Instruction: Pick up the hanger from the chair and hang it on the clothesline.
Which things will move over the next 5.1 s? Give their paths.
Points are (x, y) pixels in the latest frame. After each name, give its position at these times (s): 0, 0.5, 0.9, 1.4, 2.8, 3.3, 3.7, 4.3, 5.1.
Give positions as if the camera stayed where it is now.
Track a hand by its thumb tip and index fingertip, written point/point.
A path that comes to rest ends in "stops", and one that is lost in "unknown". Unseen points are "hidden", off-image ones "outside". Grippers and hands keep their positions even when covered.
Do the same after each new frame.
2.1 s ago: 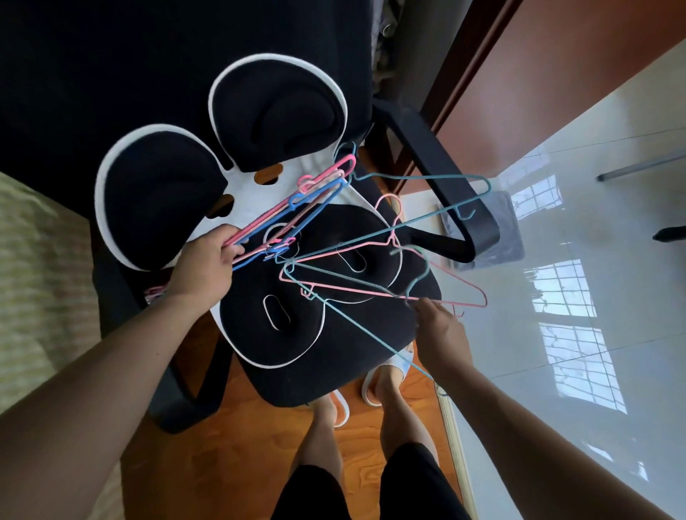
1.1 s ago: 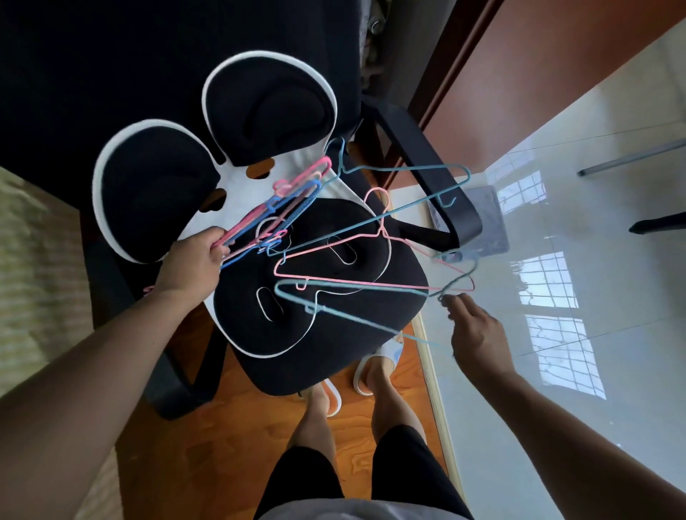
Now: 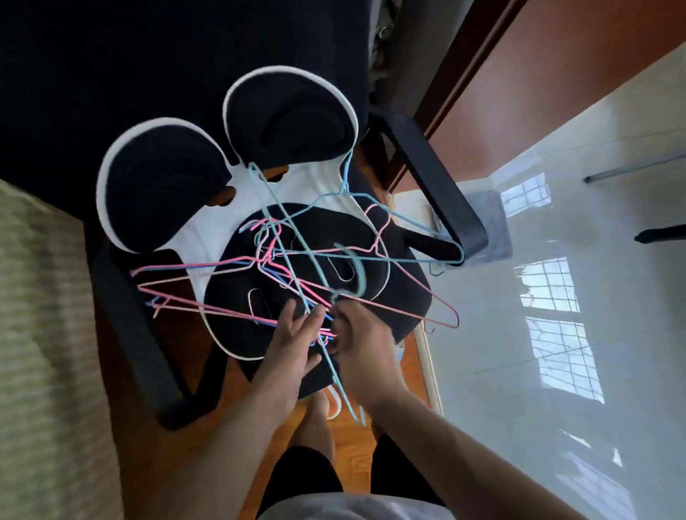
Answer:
teal wire hanger: (319, 289) (292, 342) (260, 369) (261, 364) (262, 337) (265, 337) (262, 337) (262, 339) (280, 354)
light pink wire hanger: (373, 277) (373, 277) (373, 277) (390, 303) (390, 310) (400, 302) (375, 303) (376, 319) (473, 366)
left hand: (323, 304)/(299, 291) (298, 322)/(295, 309) (276, 355)/(258, 330) (273, 345)/(261, 334) (272, 316)/(275, 308) (271, 320)/(274, 313) (264, 317)/(269, 308) (256, 319)/(263, 306) (292, 325)/(286, 323)
right hand: (342, 322)/(331, 327) (300, 356)/(289, 363) (432, 308)/(442, 289) (432, 324)/(419, 329) (456, 337)/(435, 337) (455, 331)/(438, 332) (414, 330)/(400, 331) (415, 341)/(390, 354) (492, 382)/(479, 398)

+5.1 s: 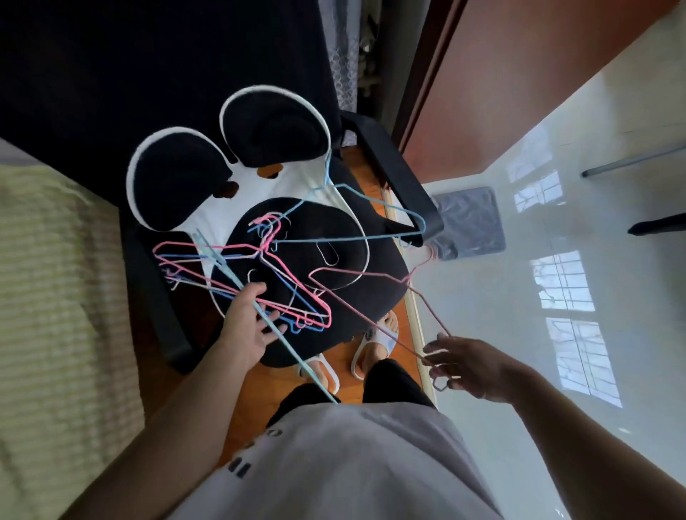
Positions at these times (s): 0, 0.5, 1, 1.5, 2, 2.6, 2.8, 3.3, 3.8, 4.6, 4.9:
teal wire hanger: (260, 311) (282, 299) (481, 367) outside outside outside hidden outside outside outside outside
light pink wire hanger: (394, 311) (469, 367) outside outside outside hidden hidden hidden hidden hidden hidden
left hand: (269, 287)/(268, 289) (287, 309)/(303, 283) outside outside outside unknown
right hand: (434, 339)/(425, 353) (500, 413)/(477, 417) outside outside outside unknown

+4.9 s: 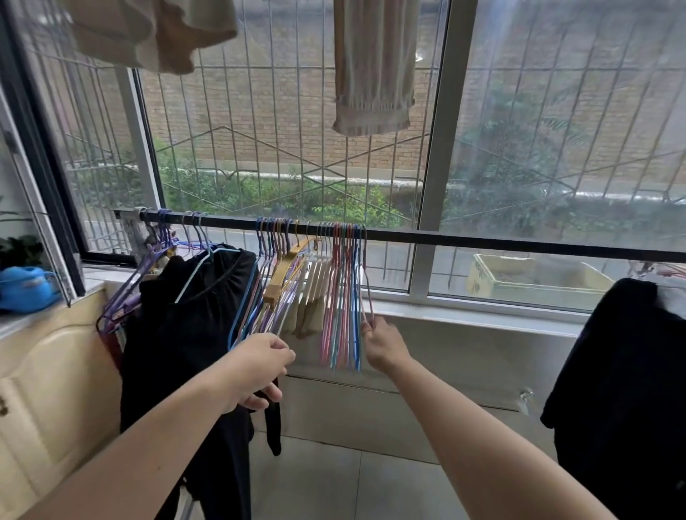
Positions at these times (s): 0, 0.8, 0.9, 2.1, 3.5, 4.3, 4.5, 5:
left hand: (288, 350)/(292, 354) outside unknown
right hand: (365, 320)/(368, 325) outside outside unknown

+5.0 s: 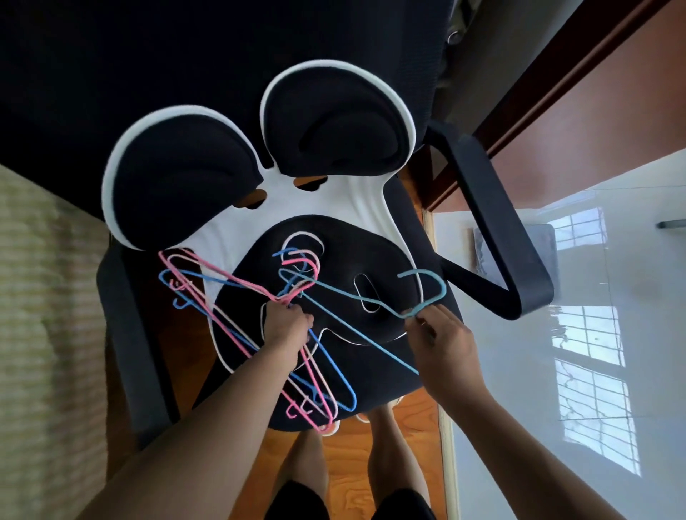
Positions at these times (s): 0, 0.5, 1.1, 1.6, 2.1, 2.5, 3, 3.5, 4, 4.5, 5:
teal wire hanger: (391, 335) (407, 372) (427, 352) (512, 361) (459, 376) (337, 330) (168, 325) (37, 370) (5, 371) hidden hidden
blue wire hanger: (268, 327) (275, 348) (315, 355) (314, 321) (297, 288) (297, 288) (297, 288) (296, 285) (319, 370) outside outside
light pink wire hanger: (260, 332) (274, 348) (313, 354) (308, 310) (302, 278) stops
hot pink wire hanger: (257, 330) (270, 349) (308, 354) (304, 305) (298, 273) stops
left hand: (295, 312)/(299, 308) (304, 338)/(310, 325) (337, 363)/(340, 348) (333, 298)/(321, 319) (351, 334)/(325, 299) (304, 416)/(310, 372) (118, 462)/(146, 425) outside/(63, 442) outside/(47, 449) unknown
right hand: (413, 322)/(415, 335) (423, 362)/(414, 353) (438, 335)/(431, 326) (537, 332)/(517, 326) (487, 321)/(464, 337) (357, 305)/(344, 296) (319, 345)/(313, 348) (301, 330)/(287, 322) (339, 415)/(325, 414) outside outside

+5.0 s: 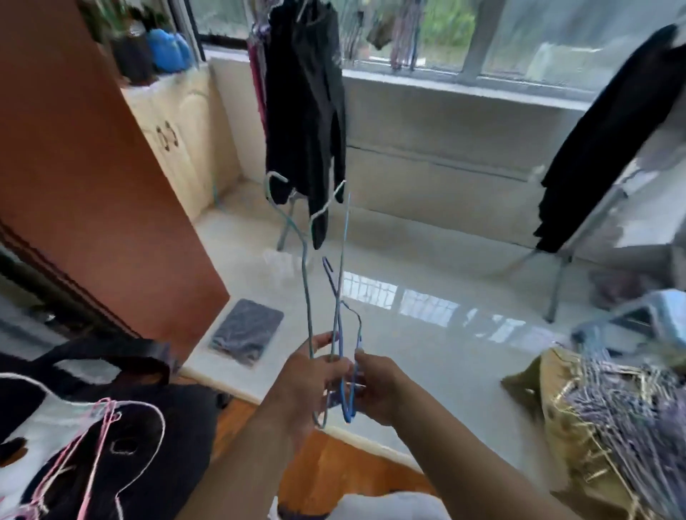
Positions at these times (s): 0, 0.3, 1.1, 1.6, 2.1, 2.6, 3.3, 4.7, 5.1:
teal wire hanger: (325, 289) (445, 270) (421, 105) (459, 35) (435, 28) (429, 38) (429, 38) hidden hidden
blue wire hanger: (346, 343) (448, 322) (507, 106) (534, 40) (522, 34) (490, 10) (441, 19) hidden hidden
left hand: (347, 366)/(346, 336) (451, 348)/(453, 316) (425, 98)/(427, 101) (476, 9)/(470, 21) (455, 3)/(446, 21) (442, 32)/(430, 26) (396, 18)/(393, 21) (68, 434)/(83, 427) outside
right hand: (353, 351)/(336, 373) (437, 329)/(416, 338) (493, 111)/(493, 118) (541, 37)/(526, 52) (529, 33)/(514, 50) (492, 11)/(485, 17) (438, 19)/(435, 31) (102, 340)/(99, 349) (100, 428)/(98, 436)

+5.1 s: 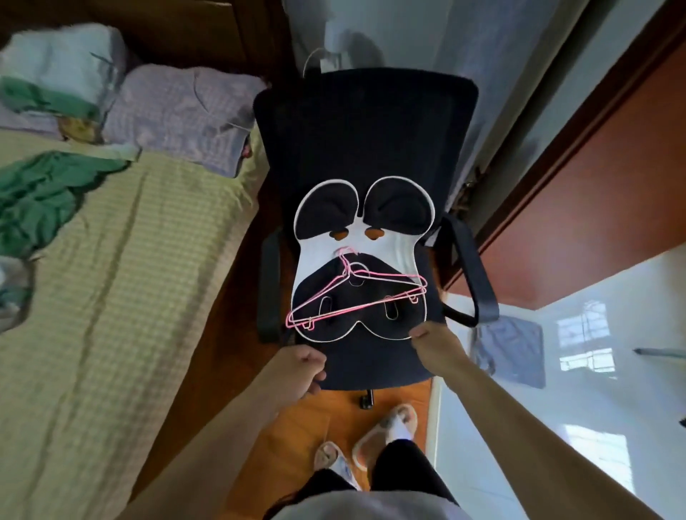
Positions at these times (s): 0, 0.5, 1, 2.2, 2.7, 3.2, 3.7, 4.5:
light pink wire hanger: (355, 292) (355, 292) (354, 291) (273, 263) (269, 265) (278, 242) (342, 222) outside
hot pink wire hanger: (355, 288) (355, 288) (355, 288) (355, 288) (350, 291) (377, 309) (413, 331) outside
left hand: (321, 355)/(329, 357) (319, 312)/(322, 317) (310, 289)/(314, 292) (229, 288)/(243, 292) (228, 294)/(242, 298) (235, 270)/(250, 278) (312, 243)/(321, 255) outside
right hand: (417, 338)/(408, 334) (399, 319)/(392, 322) (384, 340)/(378, 338) (320, 331)/(315, 329) (317, 315)/(314, 315) (370, 327)/(366, 324) (425, 351)/(387, 366) outside

